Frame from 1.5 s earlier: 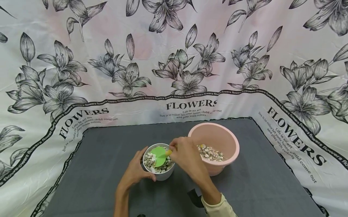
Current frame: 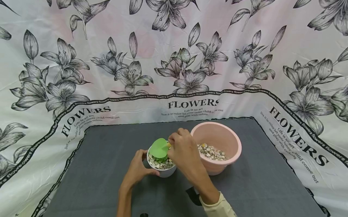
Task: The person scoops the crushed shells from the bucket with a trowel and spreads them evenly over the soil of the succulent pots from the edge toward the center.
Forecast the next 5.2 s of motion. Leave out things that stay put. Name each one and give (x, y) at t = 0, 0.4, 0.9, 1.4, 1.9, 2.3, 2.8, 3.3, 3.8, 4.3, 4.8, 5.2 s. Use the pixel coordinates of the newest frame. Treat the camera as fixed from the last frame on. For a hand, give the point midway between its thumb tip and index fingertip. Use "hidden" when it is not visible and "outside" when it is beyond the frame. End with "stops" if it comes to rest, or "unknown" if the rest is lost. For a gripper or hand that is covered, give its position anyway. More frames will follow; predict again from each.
green trowel with yellow handle: (162, 148) (163, 147) (177, 139) (222, 133) (222, 142) (223, 149) (213, 146) (213, 145) (223, 142) (222, 141) (189, 147) (171, 152)
left hand: (159, 160) (160, 159) (162, 161) (169, 150) (204, 148) (204, 149) (204, 150) (202, 148) (202, 148) (196, 147) (163, 148) (158, 157)
right hand: (176, 142) (177, 140) (194, 133) (237, 131) (229, 140) (233, 146) (226, 144) (229, 139) (243, 137) (243, 135) (209, 140) (186, 145)

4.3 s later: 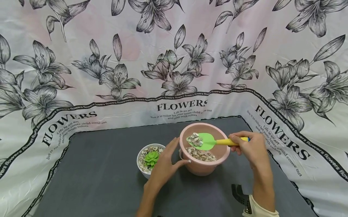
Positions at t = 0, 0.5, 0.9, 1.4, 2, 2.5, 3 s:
green trowel with yellow handle: (210, 142) (179, 149) (160, 156) (154, 157) (154, 151) (154, 149) (173, 134)
left hand: (186, 149) (153, 152) (148, 161) (150, 163) (151, 166) stops
right hand: (231, 135) (198, 141) (175, 147) (165, 147) (164, 142) (166, 140) (188, 130)

